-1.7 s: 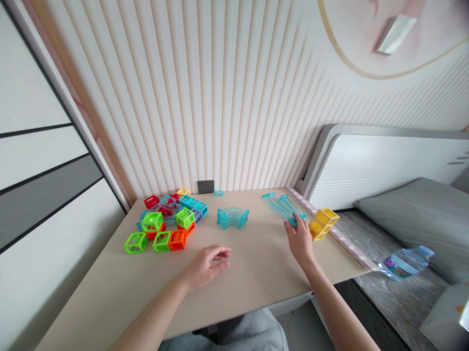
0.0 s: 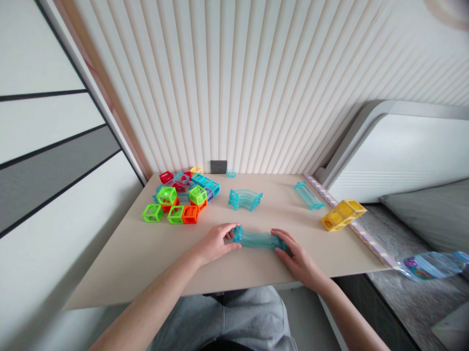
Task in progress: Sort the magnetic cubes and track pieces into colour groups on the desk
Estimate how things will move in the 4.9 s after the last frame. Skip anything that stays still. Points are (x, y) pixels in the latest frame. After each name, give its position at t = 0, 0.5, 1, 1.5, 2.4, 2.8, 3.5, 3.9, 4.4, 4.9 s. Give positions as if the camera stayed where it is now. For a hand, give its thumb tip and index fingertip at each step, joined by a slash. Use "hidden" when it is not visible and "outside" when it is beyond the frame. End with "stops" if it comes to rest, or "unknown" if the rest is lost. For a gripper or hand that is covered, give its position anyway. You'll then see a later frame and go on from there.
right hand: (278, 248)/(271, 233) (277, 250)/(278, 224) (277, 252)/(277, 225) (278, 251)/(277, 226) (278, 252)/(276, 226) (276, 252)/(275, 224) (262, 251)/(251, 232) stops

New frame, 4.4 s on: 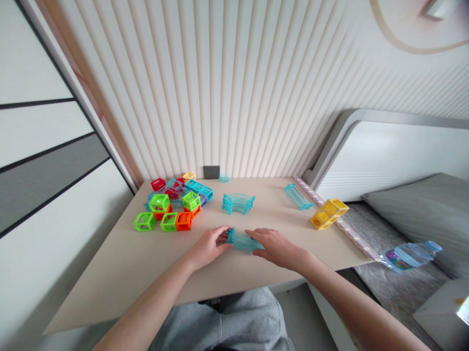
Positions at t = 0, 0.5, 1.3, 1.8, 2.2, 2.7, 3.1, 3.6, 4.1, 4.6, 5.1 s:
translucent teal sloped track piece: (247, 241) (247, 240) (248, 240) (264, 233) (282, 210) (280, 196) (279, 195) (281, 197) (282, 199) (281, 209) (267, 246)
translucent teal sloped track piece: (245, 244) (245, 243) (247, 243) (262, 235) (281, 212) (280, 198) (278, 197) (280, 199) (281, 201) (281, 210) (267, 249)
left hand: (232, 246)/(234, 229) (232, 246)/(234, 229) (233, 247)/(235, 229) (232, 247)/(232, 226) (233, 248)/(233, 227) (232, 248)/(234, 229) (232, 248)/(234, 229) (231, 249)/(234, 230) (232, 249)/(234, 230) (231, 247)/(234, 232) (242, 252)/(246, 229)
right hand: (255, 252)/(245, 233) (255, 251)/(246, 234) (256, 251)/(247, 234) (272, 242)/(264, 225) (288, 221)/(285, 206) (283, 206)/(286, 202) (281, 203)/(284, 202) (281, 206)/(288, 195) (289, 206)/(291, 201) (296, 216)/(293, 207) (289, 253)/(278, 240)

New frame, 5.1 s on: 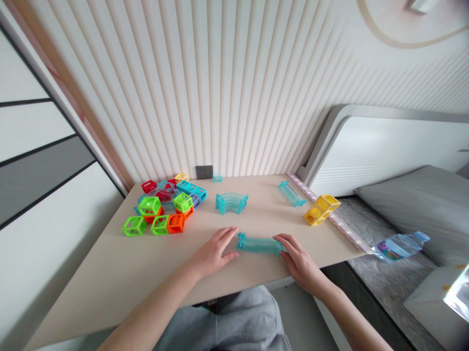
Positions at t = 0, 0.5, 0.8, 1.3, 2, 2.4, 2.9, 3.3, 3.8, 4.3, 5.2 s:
translucent teal sloped track piece: (261, 245) (254, 242) (253, 242) (253, 241) (253, 243) (253, 242) (253, 243) (254, 242) (271, 226) (280, 197) (279, 197)
translucent teal sloped track piece: (261, 248) (254, 245) (253, 245) (253, 245) (253, 246) (253, 245) (253, 246) (254, 245) (270, 229) (279, 199) (278, 198)
right hand: (282, 251)/(271, 238) (275, 245)/(265, 233) (272, 244)/(262, 233) (272, 249)/(265, 232) (271, 252)/(268, 230) (271, 252)/(269, 230) (271, 254)/(267, 230) (273, 252)/(270, 230) (286, 237)/(288, 220) (286, 206)/(295, 201) (283, 207)/(292, 200)

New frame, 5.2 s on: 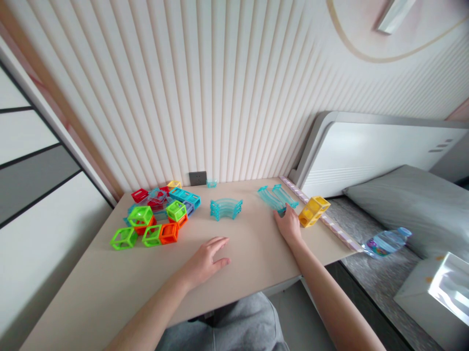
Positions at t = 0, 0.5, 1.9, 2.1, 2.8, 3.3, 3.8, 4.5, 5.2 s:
translucent teal sloped track piece: (272, 200) (273, 199) (274, 200) (274, 200) (276, 200) (276, 225) (277, 224) (266, 234) (249, 236)
translucent teal sloped track piece: (271, 202) (273, 201) (273, 202) (273, 202) (275, 202) (275, 230) (249, 241) (226, 241) (240, 235)
left hand: (227, 259)/(230, 239) (227, 259)/(230, 239) (227, 260)/(230, 239) (227, 259)/(230, 239) (227, 260)/(231, 239) (245, 249)/(248, 226) (235, 249)/(241, 236) (220, 258)/(226, 242) (246, 245)/(249, 237)
right hand: (276, 210)/(284, 203) (279, 210)/(286, 203) (279, 210)/(286, 203) (279, 210)/(286, 202) (284, 206)/(287, 201) (296, 234)/(294, 225) (296, 232)/(292, 222) (274, 245)/(275, 233) (249, 247)/(246, 230)

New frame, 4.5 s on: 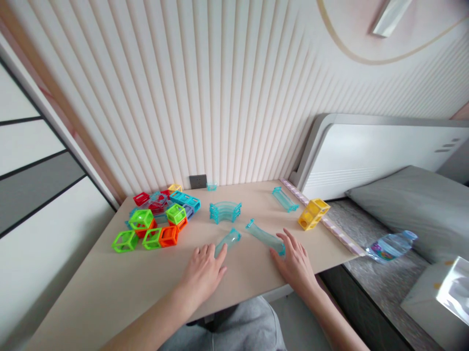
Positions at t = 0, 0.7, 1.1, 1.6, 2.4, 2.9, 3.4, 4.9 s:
translucent teal sloped track piece: (265, 237) (247, 239) (243, 241) (253, 237) (245, 234) (242, 235) (232, 233) (238, 234)
translucent teal sloped track piece: (225, 244) (237, 238) (236, 239) (225, 240) (231, 234) (230, 235) (229, 234) (235, 237)
left hand: (218, 262)/(226, 245) (243, 248)/(246, 240) (241, 250)/(245, 241) (233, 245)/(227, 242) (233, 241)/(234, 229) (232, 237)/(236, 231) (227, 235)/(235, 234) (240, 242)/(244, 246)
right hand: (273, 249)/(275, 236) (246, 250)/(244, 233) (243, 250)/(240, 234) (242, 241)/(252, 237) (242, 240)/(247, 220) (244, 238)/(240, 225) (238, 259)/(240, 232) (254, 258)/(254, 233)

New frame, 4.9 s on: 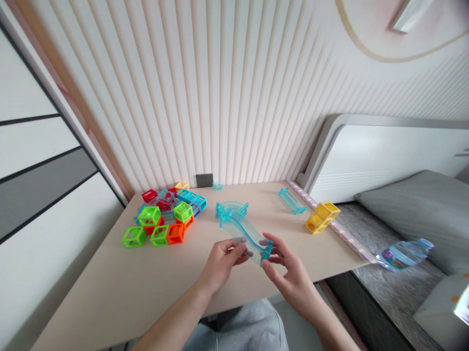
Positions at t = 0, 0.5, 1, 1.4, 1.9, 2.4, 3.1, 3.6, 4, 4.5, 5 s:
translucent teal sloped track piece: (245, 235) (280, 208) (277, 203) stops
translucent teal sloped track piece: (243, 238) (278, 209) (276, 205) stops
translucent teal curved track piece: (164, 195) (164, 195) (164, 195) (164, 195) (164, 195) (164, 195) (164, 195) (163, 190) (162, 186) stops
left hand: (248, 242)/(251, 247) (256, 235)/(257, 245) (249, 239)/(250, 251) (249, 239)/(251, 252) (249, 240)/(250, 252) (221, 220)/(222, 222) (215, 236)/(211, 213) (153, 213)/(148, 202) (152, 219)/(148, 207) (155, 217)/(149, 207) (115, 220)/(123, 213)
right hand: (262, 260)/(262, 235) (286, 227)/(288, 217) (282, 216)/(285, 208) (286, 213)/(288, 206) (286, 212)/(294, 205) (262, 220)/(269, 204) (235, 199)/(229, 197) (151, 200)/(148, 201) (156, 209)/(151, 205) (155, 179)/(153, 179) (161, 180)/(156, 176)

